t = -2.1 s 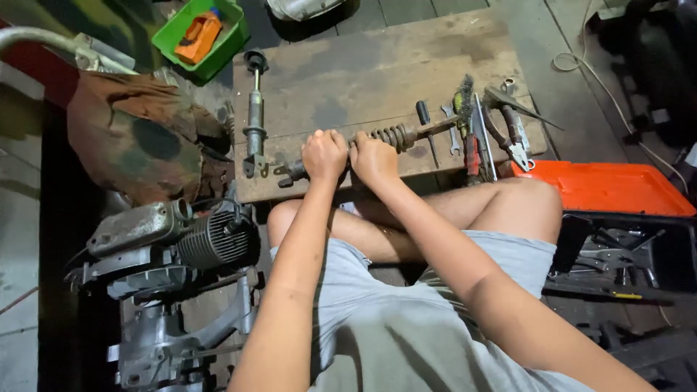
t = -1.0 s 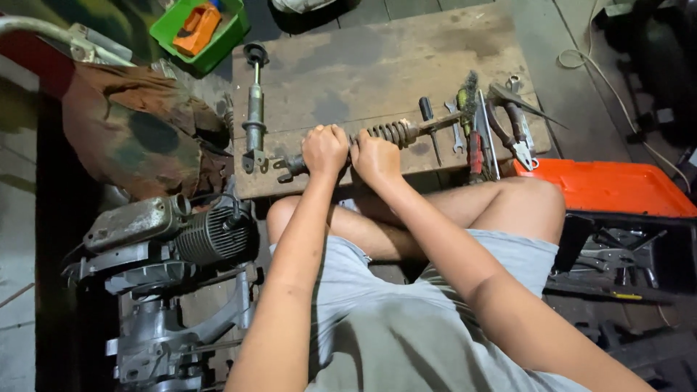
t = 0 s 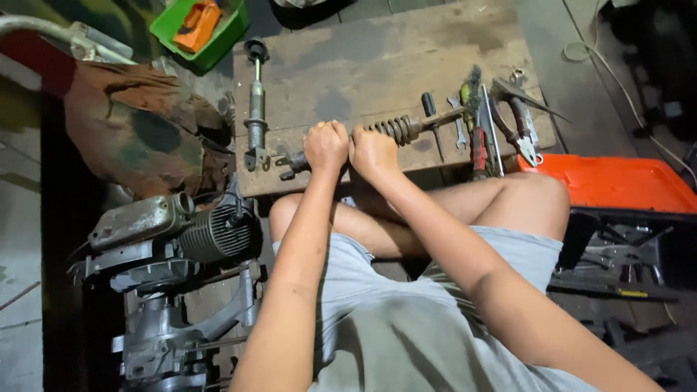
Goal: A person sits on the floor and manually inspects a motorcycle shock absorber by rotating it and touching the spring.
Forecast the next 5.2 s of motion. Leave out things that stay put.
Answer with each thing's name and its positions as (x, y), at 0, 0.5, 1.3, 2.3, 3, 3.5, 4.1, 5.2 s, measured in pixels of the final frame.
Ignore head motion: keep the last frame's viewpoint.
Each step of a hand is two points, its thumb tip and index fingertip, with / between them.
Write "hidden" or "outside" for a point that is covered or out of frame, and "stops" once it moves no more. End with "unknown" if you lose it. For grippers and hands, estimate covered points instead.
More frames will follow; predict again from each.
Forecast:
right hand: (353, 139)/(362, 143) (368, 140)/(376, 145) (361, 138)/(368, 138) (364, 149)/(372, 152) (363, 144)/(369, 146) (363, 147)/(371, 149) (360, 135)/(368, 138) (363, 144)/(370, 148)

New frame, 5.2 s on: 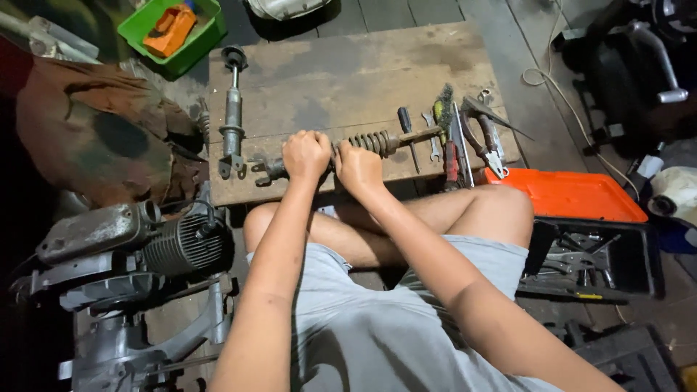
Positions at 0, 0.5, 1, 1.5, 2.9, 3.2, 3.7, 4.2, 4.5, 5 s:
right hand: (340, 153)/(347, 157) (340, 148)/(346, 151) (337, 142)/(344, 147) (339, 151)/(346, 157) (339, 141)/(345, 143) (338, 143)/(347, 146) (339, 145)/(347, 149) (341, 146)/(346, 152) (338, 140)/(343, 145) (353, 139)/(362, 139)

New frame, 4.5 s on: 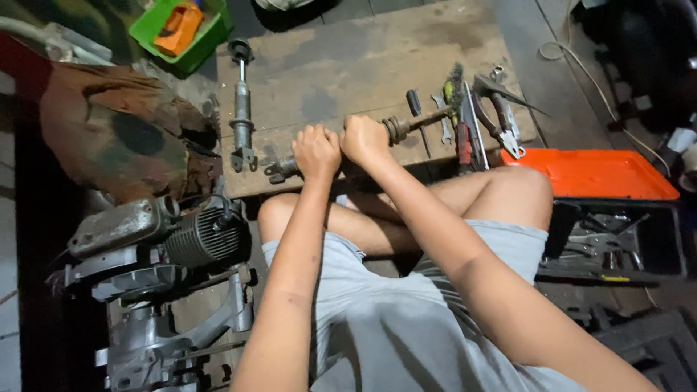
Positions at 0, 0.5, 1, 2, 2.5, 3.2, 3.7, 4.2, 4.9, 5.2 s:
left hand: (327, 133)/(324, 137) (330, 137)/(324, 142) (350, 167)/(332, 140) (350, 162)/(329, 134) (353, 155)/(333, 126) (324, 126)/(319, 134) stops
right hand: (347, 131)/(353, 136) (363, 130)/(371, 130) (379, 112)/(372, 99) (375, 100)/(378, 88) (375, 98)/(378, 88) (345, 133)/(351, 136) (343, 129)/(348, 133) (345, 138)/(351, 140) (345, 129)/(349, 129) (347, 134)/(353, 136)

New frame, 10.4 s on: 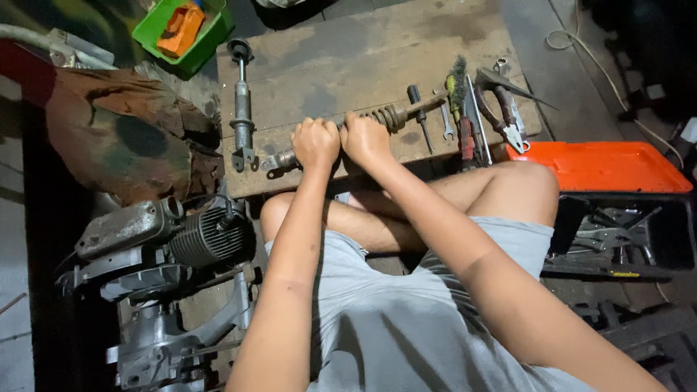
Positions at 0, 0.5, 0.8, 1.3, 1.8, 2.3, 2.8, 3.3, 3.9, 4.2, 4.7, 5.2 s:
right hand: (347, 128)/(354, 130) (354, 125)/(359, 127) (347, 127)/(356, 129) (349, 125)/(355, 128) (350, 128)/(354, 130) (349, 129)/(354, 130) (349, 141)/(357, 142) (351, 141)/(357, 143) (346, 129)/(355, 132) stops

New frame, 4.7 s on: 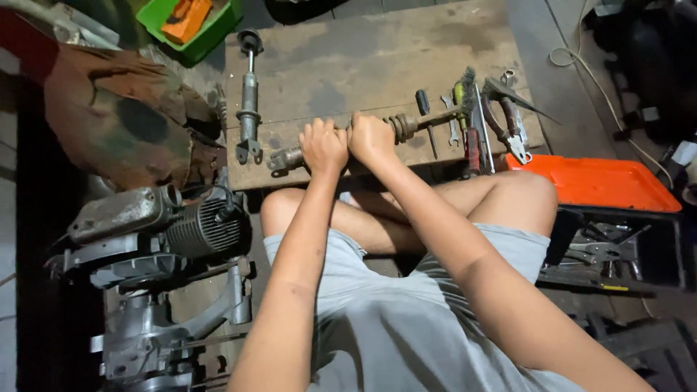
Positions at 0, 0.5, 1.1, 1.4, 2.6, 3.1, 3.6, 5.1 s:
left hand: (338, 132)/(333, 131) (338, 134)/(332, 134) (335, 134)/(330, 134) (335, 132)/(331, 133) (334, 131)/(329, 132) (334, 129)/(330, 131) (333, 122)/(329, 126) (335, 120)/(328, 117)
right hand: (354, 125)/(360, 130) (352, 127)/(357, 133) (355, 134)/(360, 139) (355, 137)/(361, 139) (366, 135)/(373, 136) (369, 138)/(373, 140) (368, 136)/(373, 135) (371, 141)/(375, 141)

